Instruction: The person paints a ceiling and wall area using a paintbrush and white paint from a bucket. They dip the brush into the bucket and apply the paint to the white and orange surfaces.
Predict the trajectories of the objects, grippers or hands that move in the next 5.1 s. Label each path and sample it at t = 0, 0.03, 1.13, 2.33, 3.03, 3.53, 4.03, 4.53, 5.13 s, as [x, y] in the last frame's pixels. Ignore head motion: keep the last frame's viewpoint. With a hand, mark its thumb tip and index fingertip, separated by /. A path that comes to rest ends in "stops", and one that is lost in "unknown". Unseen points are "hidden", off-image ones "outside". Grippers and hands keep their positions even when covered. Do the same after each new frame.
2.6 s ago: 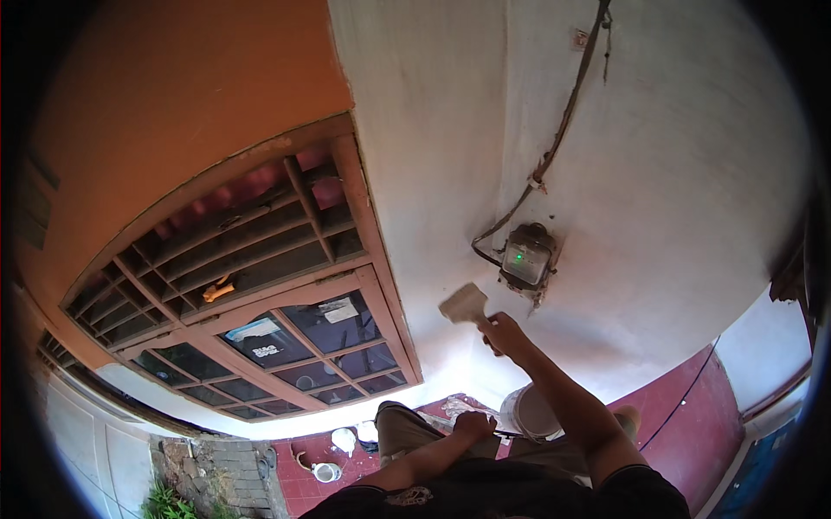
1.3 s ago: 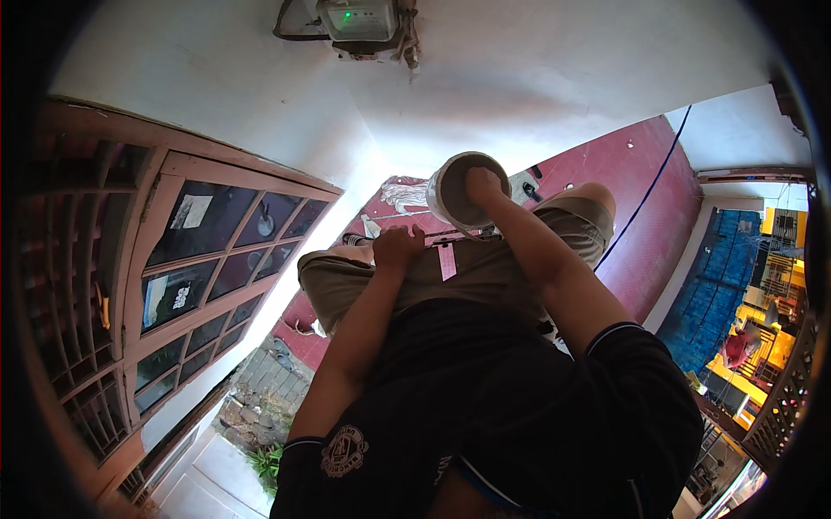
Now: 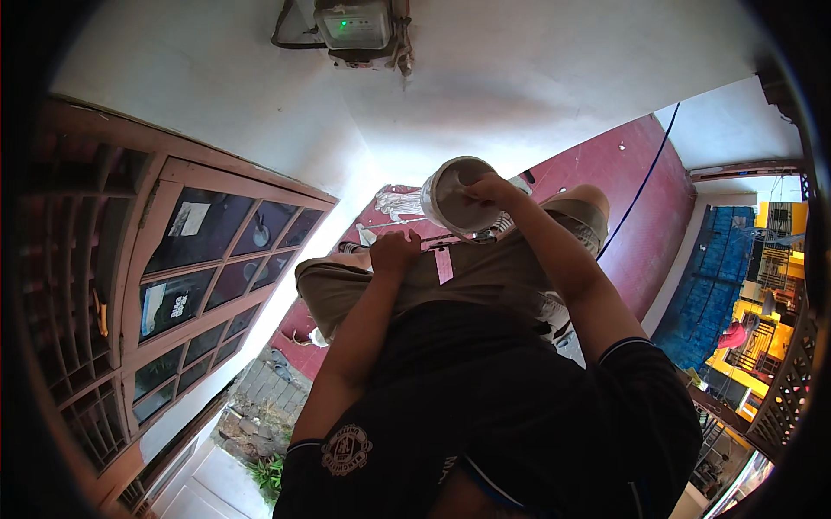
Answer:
wide paintbrush: [465, 193] [464, 193] [427, 113] hidden hidden outside outside hidden hidden
left hand: [411, 229]/[400, 238] [411, 229]/[399, 238] [413, 230]/[405, 238] [419, 225]/[410, 232] [423, 222]/[413, 229] [419, 225]/[410, 232] stops
right hand: [465, 189]/[465, 191] [464, 188]/[462, 190] [485, 134]/[474, 129] unknown

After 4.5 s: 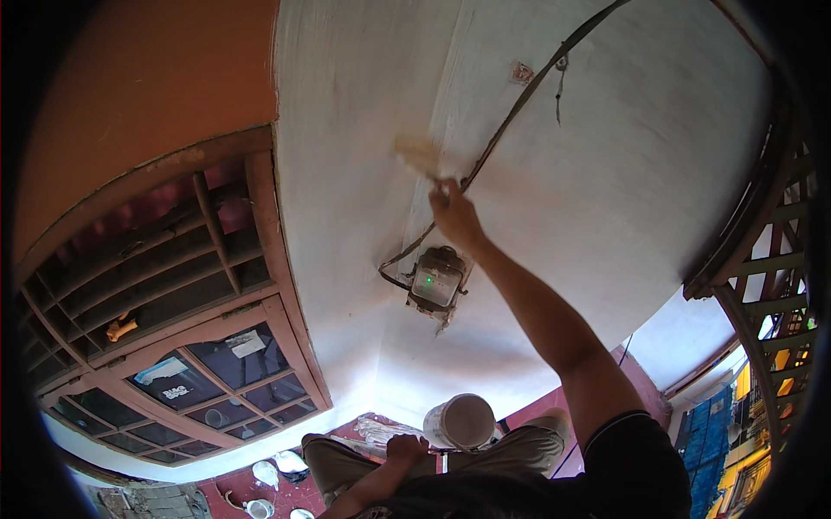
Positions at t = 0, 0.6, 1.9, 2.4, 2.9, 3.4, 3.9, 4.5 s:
wide paintbrush: [425, 162] [477, 24] [425, 155] [418, 191] [411, 225] [421, 350] [435, 379] [436, 386]
right hand: [432, 190]/[440, 180] [489, 31]/[490, 39] [433, 142]/[431, 140] outside [403, 237]/[398, 257] [437, 371]/[426, 377] [453, 398]/[445, 404] [453, 401]/[450, 410]

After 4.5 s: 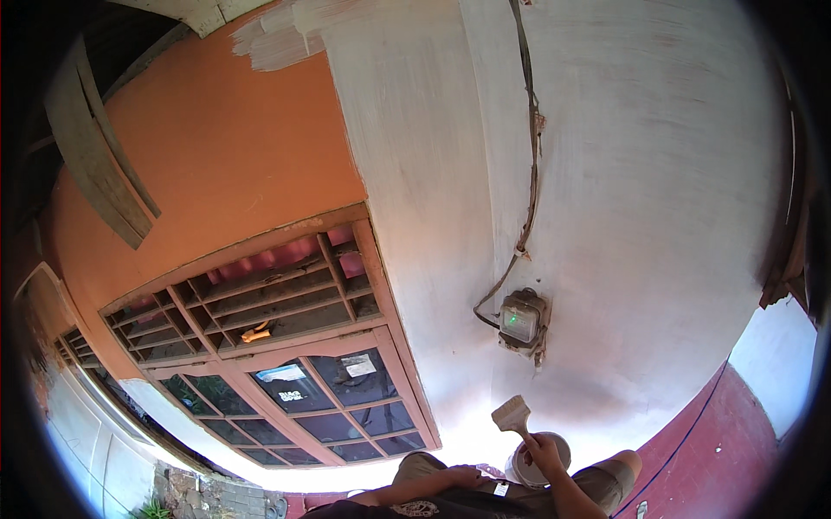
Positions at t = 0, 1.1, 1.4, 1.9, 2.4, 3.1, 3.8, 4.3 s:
wide paintbrush: [514, 419] [516, 414] [517, 417] [520, 414] [564, 397] [541, 468] [550, 463] [551, 460]
right hand: [527, 435]/[523, 444] [536, 431]/[530, 427] [538, 431]/[531, 432] [540, 429]/[533, 427] [593, 417]/[583, 417] [544, 457]/[551, 464] [552, 459]/[556, 463] [560, 454]/[562, 463]

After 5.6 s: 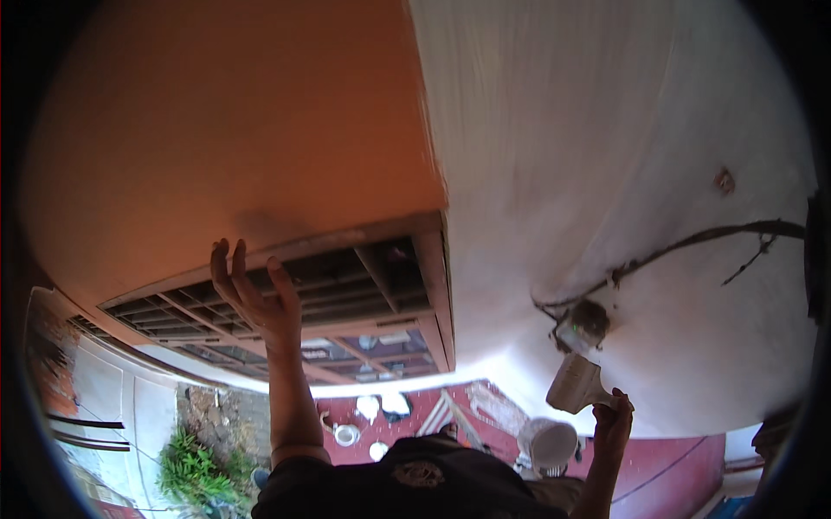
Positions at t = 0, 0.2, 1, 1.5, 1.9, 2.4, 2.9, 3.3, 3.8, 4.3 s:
wide paintbrush: [583, 388] [576, 327] hidden hidden hidden hidden hidden hidden hidden hidden
left hand: [270, 256]/[243, 239] [248, 232]/[199, 217] [270, 230]/[213, 209] [269, 229]/[211, 207] unknown
right hand: [628, 392]/[616, 388] [648, 336]/[630, 328] unknown

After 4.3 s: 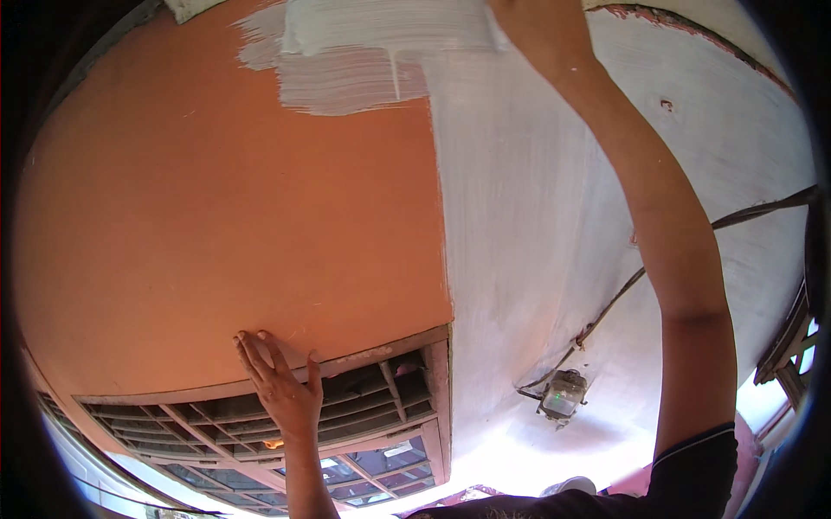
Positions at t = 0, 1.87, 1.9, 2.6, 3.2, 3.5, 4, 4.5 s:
wide paintbrush: [495, 26] [438, 59] [402, 61] [589, 45] outside [526, 19] [613, 34] [604, 37]
right hand: outside [474, 32]/[473, 43] [420, 38]/[421, 50] [630, 27]/[622, 41] outside outside/[574, 0] [653, 24]/[651, 38] [647, 26]/[643, 38]

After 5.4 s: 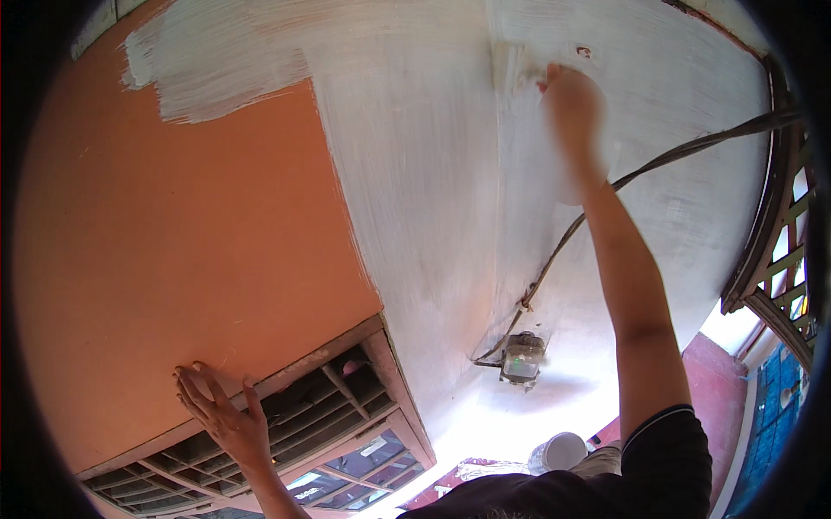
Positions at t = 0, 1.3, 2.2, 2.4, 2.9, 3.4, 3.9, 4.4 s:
wide paintbrush: [525, 69] [210, 15] [108, 72] [154, 53] [106, 65] [145, 45] outside outside
right hand: [552, 64]/[548, 75] outside unknown

